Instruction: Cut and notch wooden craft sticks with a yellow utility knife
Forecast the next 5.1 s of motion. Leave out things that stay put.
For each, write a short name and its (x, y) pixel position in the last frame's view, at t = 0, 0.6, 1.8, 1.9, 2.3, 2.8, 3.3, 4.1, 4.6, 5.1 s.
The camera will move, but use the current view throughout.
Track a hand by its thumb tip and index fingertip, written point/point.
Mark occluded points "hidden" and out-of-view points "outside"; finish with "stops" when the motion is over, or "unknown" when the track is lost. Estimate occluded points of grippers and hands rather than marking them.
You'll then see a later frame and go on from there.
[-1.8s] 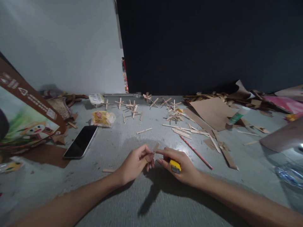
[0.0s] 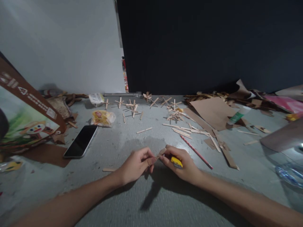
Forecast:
yellow utility knife: (176, 162) (174, 164) (174, 160) (174, 159) (174, 159) (175, 160) (174, 160) (175, 157) (172, 154) (167, 151)
wooden craft stick: (159, 155) (158, 155) (158, 154) (158, 154) (158, 154) (159, 155) (159, 156) (148, 150) (149, 144) (146, 144)
left hand: (160, 157)/(153, 163) (159, 156)/(152, 163) (159, 156)/(153, 162) (160, 156)/(153, 162) (160, 156)/(153, 162) (159, 157)/(153, 163) (160, 157)/(154, 163) (152, 146)/(148, 152) (150, 145)/(149, 145) (151, 146)/(145, 147)
right hand: (160, 157)/(160, 161) (160, 159)/(159, 162) (159, 156)/(158, 159) (158, 156)/(158, 159) (158, 156)/(159, 160) (159, 156)/(160, 161) (159, 158)/(160, 161) (161, 156)/(161, 158) (164, 153)/(162, 142) (165, 153)/(158, 147)

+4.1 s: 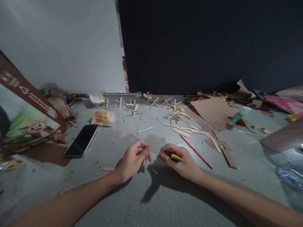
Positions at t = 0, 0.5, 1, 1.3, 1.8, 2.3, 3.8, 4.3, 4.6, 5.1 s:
yellow utility knife: (176, 157) (172, 154) (167, 151) (168, 148) (167, 149) (167, 153) (163, 155) stops
wooden craft stick: (149, 149) (149, 144) (146, 143) (147, 143) (147, 148) (149, 149) stops
left hand: (153, 146)/(148, 152) (151, 145)/(149, 144) (151, 145)/(145, 147) (151, 146)/(147, 147) (146, 148)/(143, 156) (148, 152)/(143, 157) (150, 156)/(153, 149) (149, 156)/(153, 147) (149, 156)/(153, 146) (149, 156)/(153, 145)
right hand: (161, 155)/(161, 158) (164, 153)/(162, 142) (166, 153)/(158, 147) (165, 151)/(158, 144) (166, 151)/(157, 143) (167, 155)/(156, 149) (168, 158)/(153, 149) (170, 159)/(153, 149) (168, 159)/(154, 149) (165, 157)/(153, 149)

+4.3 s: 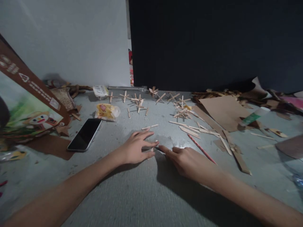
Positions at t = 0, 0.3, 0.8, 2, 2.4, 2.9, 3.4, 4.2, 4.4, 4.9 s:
yellow utility knife: (168, 154) (169, 154) (168, 153) (168, 156) (168, 156) (168, 158) (170, 144) (177, 142) (175, 145) (172, 146)
wooden craft stick: (153, 149) (153, 148) (153, 148) (152, 148) (153, 148) (153, 148) (153, 145) (155, 143) (153, 136) (159, 145)
left hand: (154, 154)/(158, 145) (154, 153)/(158, 143) (154, 154)/(158, 142) (153, 154)/(156, 148) (154, 153)/(157, 145) (154, 153)/(157, 144) (152, 154)/(158, 142) (155, 144)/(153, 147) (157, 138)/(155, 142) (160, 147)/(161, 153)
right hand: (176, 158)/(158, 146) (174, 158)/(159, 147) (171, 156)/(158, 146) (177, 155)/(156, 144) (177, 158)/(157, 147) (178, 160)/(158, 149) (171, 147)/(161, 138) (175, 145)/(170, 130) (176, 148)/(165, 134) (173, 146)/(162, 142)

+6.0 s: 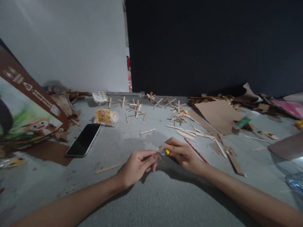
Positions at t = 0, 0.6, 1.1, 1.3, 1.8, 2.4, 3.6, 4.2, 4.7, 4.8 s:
yellow utility knife: (169, 152) (169, 151) (169, 149) (168, 150) (167, 149) (168, 150) (167, 149) (167, 145) (166, 148) (166, 148)
wooden craft stick: (159, 153) (157, 151) (156, 150) (156, 150) (155, 148) (160, 156) (154, 149) (154, 152) (149, 145) (150, 145)
left hand: (159, 154)/(160, 165) (158, 151)/(158, 159) (159, 152)/(158, 158) (159, 152)/(158, 154) (156, 146)/(156, 156) (161, 154)/(160, 164) (157, 151)/(157, 158) (156, 151)/(156, 160) (153, 146)/(153, 150) (153, 146)/(152, 149)
right hand: (168, 152)/(157, 151) (169, 152)/(158, 149) (168, 151)/(158, 148) (168, 151)/(157, 147) (168, 150)/(157, 146) stops

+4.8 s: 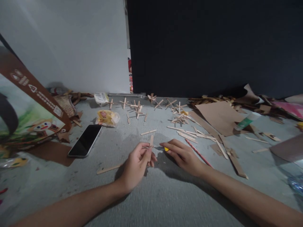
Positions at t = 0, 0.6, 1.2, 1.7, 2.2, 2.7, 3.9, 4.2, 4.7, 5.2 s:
yellow utility knife: (167, 149) (167, 148) (170, 151) (170, 158) (170, 161) (171, 171) (164, 148) stops
left hand: (154, 147)/(153, 150) (156, 149)/(153, 147) (155, 147)/(149, 149) (155, 148)/(148, 150) (156, 149)/(150, 152) (156, 151)/(151, 154) (154, 147)/(151, 147) (153, 146)/(151, 147) (154, 145)/(152, 147) (153, 146)/(152, 142)
right hand: (168, 150)/(158, 145) (168, 149)/(158, 144) (166, 152)/(160, 146) (164, 158)/(155, 148) (164, 159)/(155, 149) (160, 161)/(153, 162) (165, 151)/(156, 144) stops

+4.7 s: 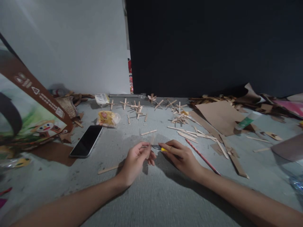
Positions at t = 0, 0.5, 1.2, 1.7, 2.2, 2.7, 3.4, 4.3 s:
left hand: (154, 145)/(153, 147) (153, 146)/(152, 142) (156, 148)/(158, 142) (156, 149)/(159, 143) (156, 149)/(160, 144) (157, 150)/(163, 150) (158, 150)/(161, 157) (158, 151)/(163, 152)

